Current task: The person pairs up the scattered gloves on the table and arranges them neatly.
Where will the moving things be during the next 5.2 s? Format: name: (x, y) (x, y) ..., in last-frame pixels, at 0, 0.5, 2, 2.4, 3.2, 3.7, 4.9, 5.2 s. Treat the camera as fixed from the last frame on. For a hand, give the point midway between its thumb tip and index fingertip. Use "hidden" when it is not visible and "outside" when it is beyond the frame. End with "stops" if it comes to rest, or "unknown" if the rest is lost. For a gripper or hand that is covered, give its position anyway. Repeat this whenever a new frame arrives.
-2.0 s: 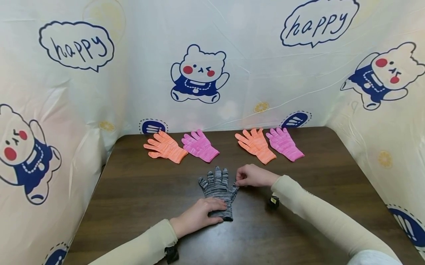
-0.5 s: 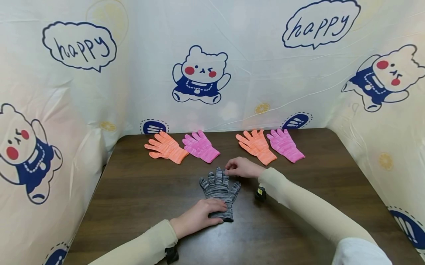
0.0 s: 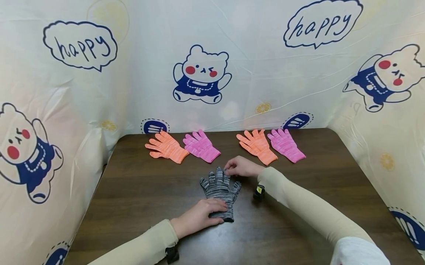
right hand: (219, 173) (222, 173) (231, 188) (235, 189) (234, 184) (231, 181) (227, 197) (227, 197)

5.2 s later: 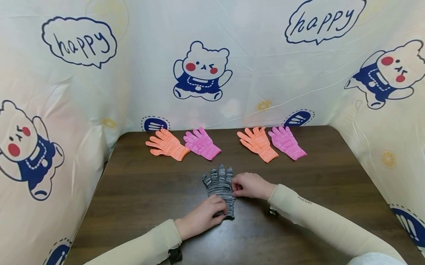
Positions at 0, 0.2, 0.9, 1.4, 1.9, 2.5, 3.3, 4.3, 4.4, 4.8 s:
left hand: (221, 217) (221, 217) (220, 217) (220, 217) (217, 194) (216, 167) (213, 167) (214, 166) (214, 166) (217, 174)

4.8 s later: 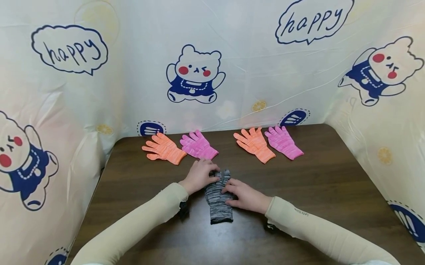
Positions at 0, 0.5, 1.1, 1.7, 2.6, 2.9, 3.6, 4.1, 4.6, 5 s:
left hand: (214, 176) (206, 172) (204, 176) (203, 174) (197, 180) (193, 180) (197, 184) stops
right hand: (217, 199) (217, 199) (217, 199) (217, 200) (217, 199) (217, 200) (218, 196) (223, 185) (222, 182) (221, 180)

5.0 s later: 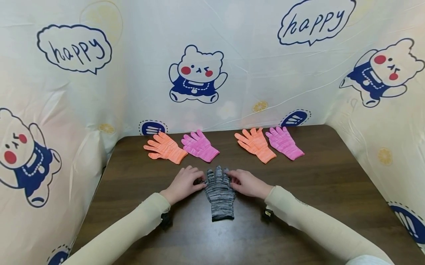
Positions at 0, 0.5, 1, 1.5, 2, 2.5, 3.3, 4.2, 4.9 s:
gray striped knit gloves: (220, 194) (221, 194) (221, 194) (221, 194) (221, 194) (217, 195) (198, 197) (182, 198) (180, 197)
left hand: (199, 185) (199, 185) (201, 185) (218, 196) (222, 202) (217, 204) (198, 206) (182, 207) (185, 209)
right hand: (222, 179) (223, 177) (230, 175) (235, 175) (237, 177) stops

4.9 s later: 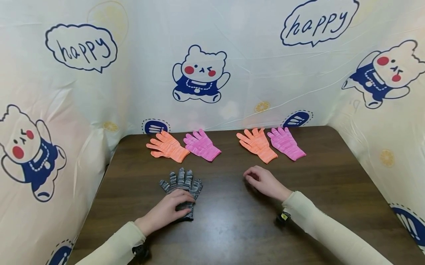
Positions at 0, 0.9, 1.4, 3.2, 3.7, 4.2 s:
orange knit glove: (169, 147) (169, 147) (169, 147) hidden hidden (180, 148)
right hand: (239, 178) (218, 164) (188, 151) unknown

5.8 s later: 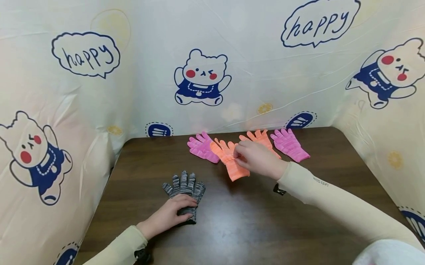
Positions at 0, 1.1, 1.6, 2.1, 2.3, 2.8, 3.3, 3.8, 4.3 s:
orange knit glove: (231, 159) (233, 190) (234, 192) stops
right hand: (231, 160) (231, 194) (230, 199) stops

